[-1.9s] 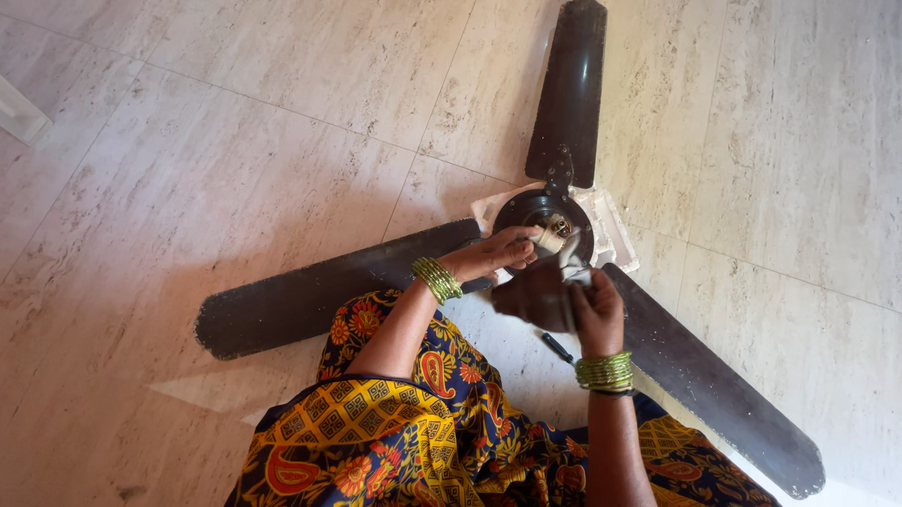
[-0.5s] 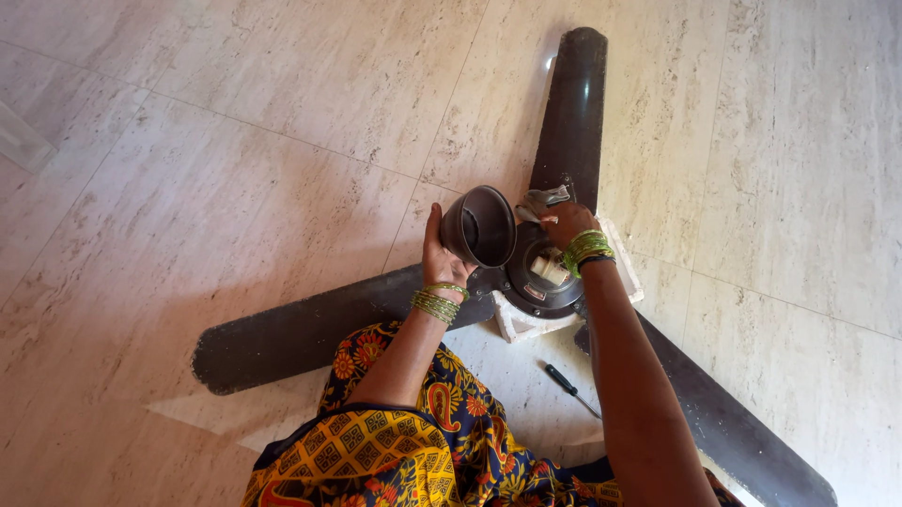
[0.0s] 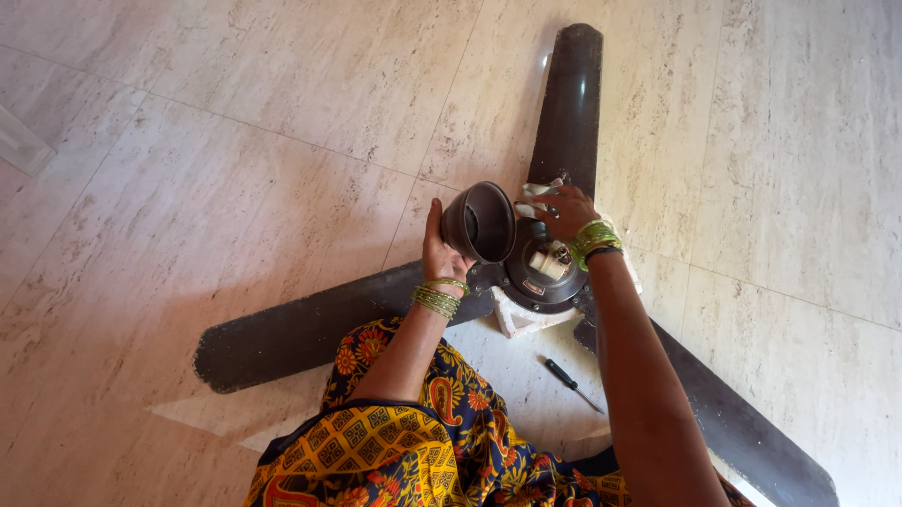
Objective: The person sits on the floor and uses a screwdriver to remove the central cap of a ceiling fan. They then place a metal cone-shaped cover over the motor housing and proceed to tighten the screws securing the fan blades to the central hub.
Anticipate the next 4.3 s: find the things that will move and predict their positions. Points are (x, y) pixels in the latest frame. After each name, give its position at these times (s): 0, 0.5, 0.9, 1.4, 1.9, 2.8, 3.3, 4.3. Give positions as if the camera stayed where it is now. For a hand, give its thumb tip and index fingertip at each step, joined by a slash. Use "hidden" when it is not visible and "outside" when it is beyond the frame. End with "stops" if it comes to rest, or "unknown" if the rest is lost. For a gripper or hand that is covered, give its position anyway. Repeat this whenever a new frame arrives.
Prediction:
dark brown cone-shaped fan cover: (478, 223) (477, 223) (510, 254) (543, 351) (557, 351) (557, 343) (564, 352) (580, 353)
small grey cloth: (536, 199) (560, 209) (611, 311) (571, 340) (578, 349) hidden hidden hidden
left hand: (432, 204)/(466, 203) (430, 204)/(465, 204) (474, 218)/(495, 233) (520, 311)/(547, 329) (535, 308)/(548, 324) (539, 303)/(547, 322) (549, 309)/(557, 329) (559, 331)/(573, 319)
right hand: (536, 214)/(537, 204) (581, 234)/(581, 239) (617, 324)/(623, 316) (565, 376)/(560, 355) (560, 382)/(557, 363) (528, 375)/(539, 356) (531, 378)/(537, 353) (548, 371)/(547, 354)

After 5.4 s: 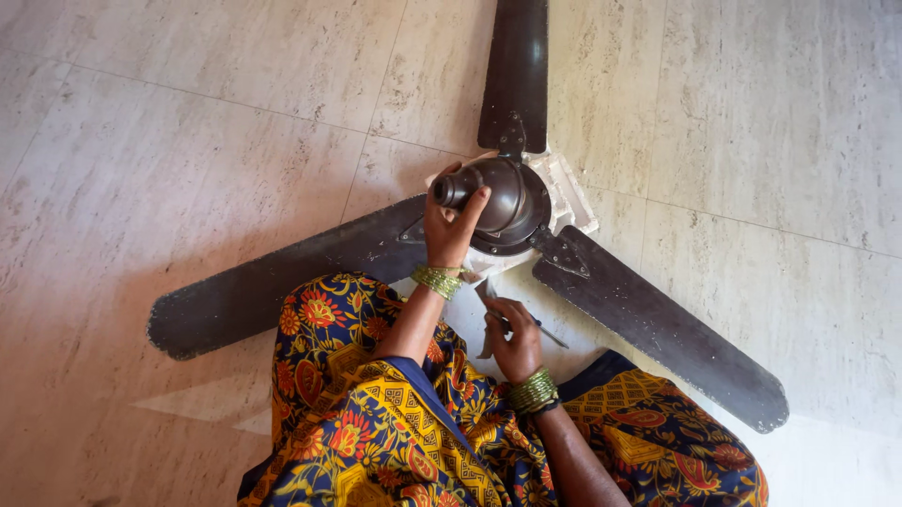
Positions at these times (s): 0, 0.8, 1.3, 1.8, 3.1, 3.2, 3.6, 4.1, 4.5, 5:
dark brown cone-shaped fan cover: (482, 193) (481, 175) (504, 186) (504, 193) (509, 199) stops
small grey cloth: (488, 313) (465, 307) (466, 306) (466, 305) (464, 307) (464, 306) (464, 307) (472, 302) (471, 299) (467, 309)
left hand: (484, 191)/(461, 163) (486, 172)/(464, 151) (518, 204)/(495, 151) (515, 212)/(493, 154) (529, 239)/(523, 174) (526, 238)/(524, 175) (509, 235)/(486, 166) (470, 258)/(461, 198) (449, 295)/(455, 246) (471, 289)/(476, 239)
right hand: (490, 314)/(488, 298) (466, 331)/(461, 319) (468, 332)/(460, 320) (467, 333)/(459, 321) (467, 336)/(460, 323) (467, 336)/(460, 323) (467, 335)/(461, 322) (474, 328)/(467, 317) (473, 329)/(468, 314) (486, 324)/(480, 314)

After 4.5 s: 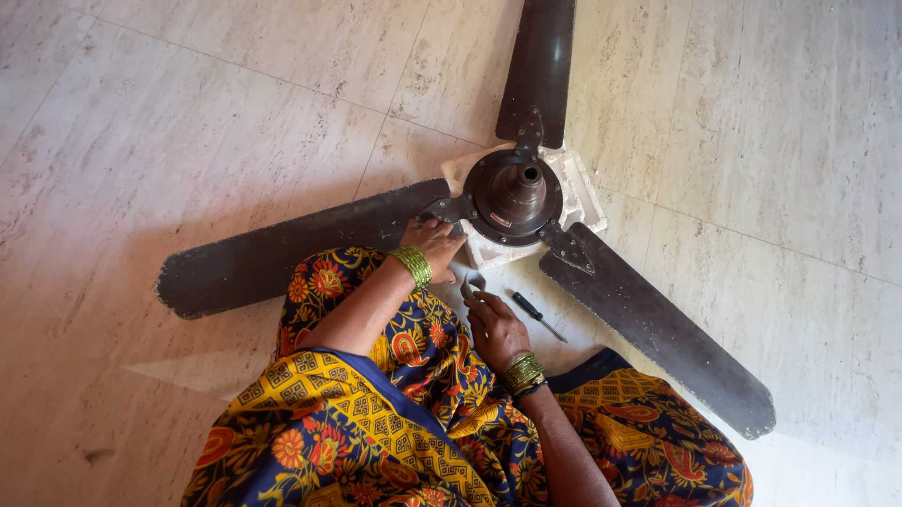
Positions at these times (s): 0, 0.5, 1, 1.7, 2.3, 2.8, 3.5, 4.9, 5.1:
black-handled screwdriver: (537, 315) (537, 315) (521, 292) (552, 251) (546, 252) (542, 253) (541, 252) (587, 227) (588, 217)
left hand: (451, 282)/(461, 234) (473, 278)/(482, 229) (476, 271)/(482, 227) (475, 260)/(482, 219) (473, 259)/(479, 222) (474, 261)/(480, 222) (469, 253)/(483, 232) (474, 259)/(486, 234) (472, 260)/(487, 232)
right hand: (472, 316)/(468, 301) (484, 313)/(480, 303) (522, 298)/(522, 279) (555, 262)/(555, 243) (549, 260)/(551, 244) (543, 261)/(543, 243) (543, 262)/(544, 245) (600, 235)/(610, 214) (602, 224)/(608, 199)

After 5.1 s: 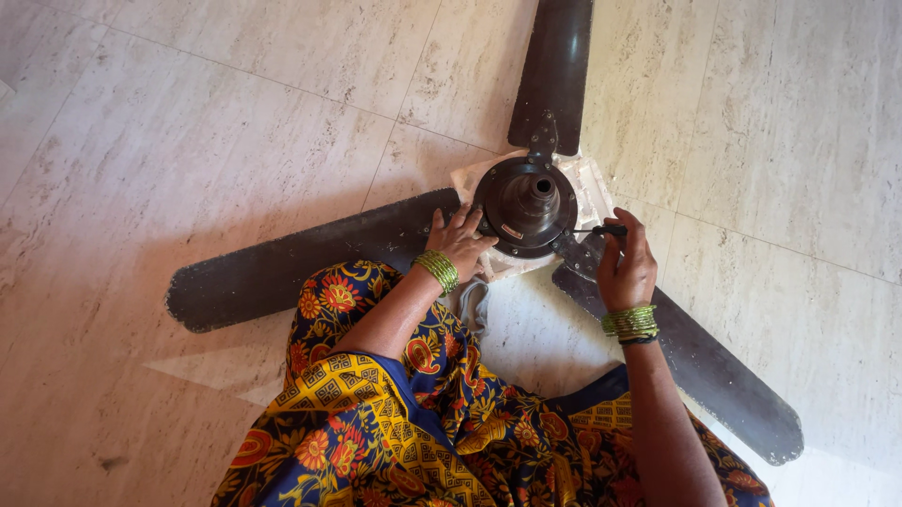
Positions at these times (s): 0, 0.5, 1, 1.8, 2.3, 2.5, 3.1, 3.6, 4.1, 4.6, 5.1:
right hand: (614, 235)/(620, 210) (616, 235)/(623, 212) (608, 230)/(623, 213) (597, 233)/(612, 215) (602, 230)/(619, 217) (605, 229)/(618, 214) (607, 231)/(624, 202) (591, 231)/(608, 211) (599, 231)/(614, 220) stops

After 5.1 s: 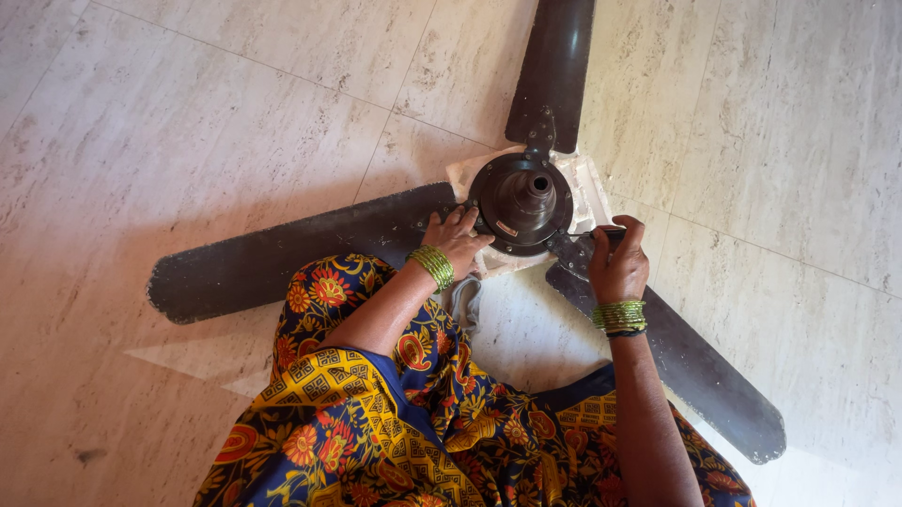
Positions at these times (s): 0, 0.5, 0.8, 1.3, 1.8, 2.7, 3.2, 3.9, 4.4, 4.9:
right hand: (600, 230)/(618, 220) (596, 230)/(613, 220) (598, 229)/(616, 218) (598, 230)/(618, 225) (592, 231)/(601, 228) (595, 229)/(604, 205) (601, 229)/(613, 208) stops

